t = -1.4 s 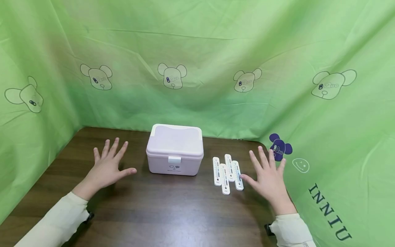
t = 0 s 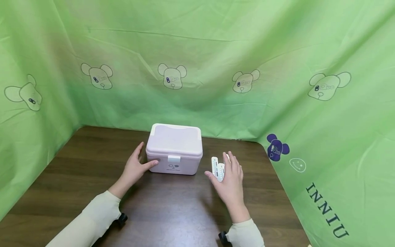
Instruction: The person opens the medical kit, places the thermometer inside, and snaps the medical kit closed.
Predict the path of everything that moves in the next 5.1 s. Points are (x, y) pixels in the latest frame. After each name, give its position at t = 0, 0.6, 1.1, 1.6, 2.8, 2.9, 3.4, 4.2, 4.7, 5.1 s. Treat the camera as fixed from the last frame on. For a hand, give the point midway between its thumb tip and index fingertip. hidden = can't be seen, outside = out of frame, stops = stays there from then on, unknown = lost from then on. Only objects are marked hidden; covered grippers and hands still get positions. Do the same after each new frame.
right hand: (226, 162) (209, 164) (193, 166) (185, 163) (184, 160) (184, 160) (184, 162) (185, 162) (187, 166) (189, 168)

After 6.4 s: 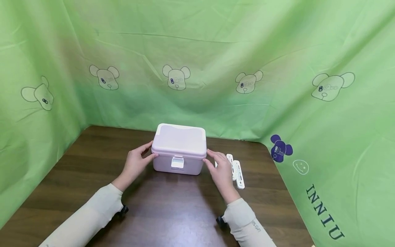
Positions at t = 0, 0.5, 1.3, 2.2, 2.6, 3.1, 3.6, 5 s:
left hand: (166, 148) (167, 146) (170, 109) (172, 121) (173, 123) (173, 126) (173, 127) (172, 152)
right hand: (215, 154) (217, 151) (218, 113) (213, 122) (213, 125) (214, 129) (214, 131) (236, 149)

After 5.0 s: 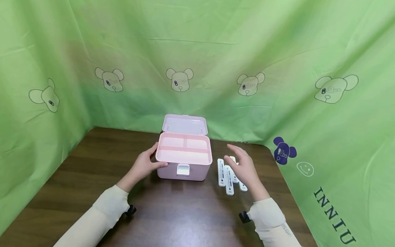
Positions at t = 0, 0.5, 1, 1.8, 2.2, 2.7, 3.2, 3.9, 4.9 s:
thermometer in white case: (241, 179) (241, 179) (241, 179) (241, 177) (242, 176) (244, 174) (240, 166) (226, 154) (201, 154)
right hand: (237, 150) (247, 168) (253, 179) (252, 187) (253, 187) (259, 183) (258, 173) (248, 156) (220, 151)

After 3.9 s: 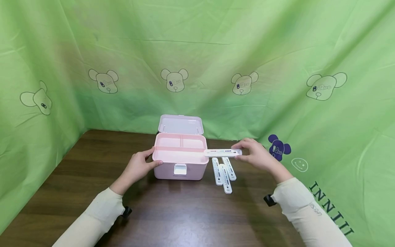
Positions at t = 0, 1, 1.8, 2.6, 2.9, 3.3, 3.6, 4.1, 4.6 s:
thermometer in white case: (223, 152) (198, 153) (186, 156) (175, 157) stops
right hand: (244, 153) (217, 150) (207, 154) (196, 157) (195, 158) (195, 158) (194, 158) (193, 149) (207, 139)

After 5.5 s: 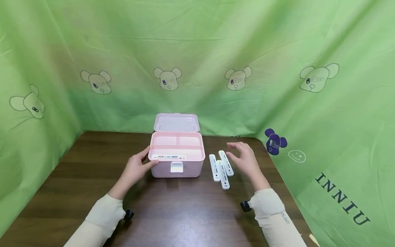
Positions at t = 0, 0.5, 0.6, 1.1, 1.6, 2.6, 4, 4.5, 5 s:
thermometer in white case: (226, 163) (226, 163) (226, 163) (227, 163) (226, 161) (226, 155) (208, 146) (197, 146) (194, 146)
right hand: (238, 149) (241, 163) (240, 165) (239, 169) (240, 170) (244, 162) (230, 145) (217, 144) (215, 145)

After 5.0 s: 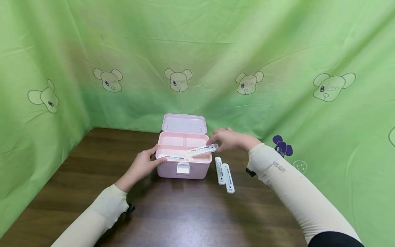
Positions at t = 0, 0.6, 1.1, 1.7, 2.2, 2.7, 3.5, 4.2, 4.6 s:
thermometer in white case: (202, 150) (191, 151) (183, 152) (177, 152) stops
right hand: (222, 149) (213, 151) (206, 152) (200, 153) (200, 153) (205, 148) (242, 159) (242, 176) (242, 181)

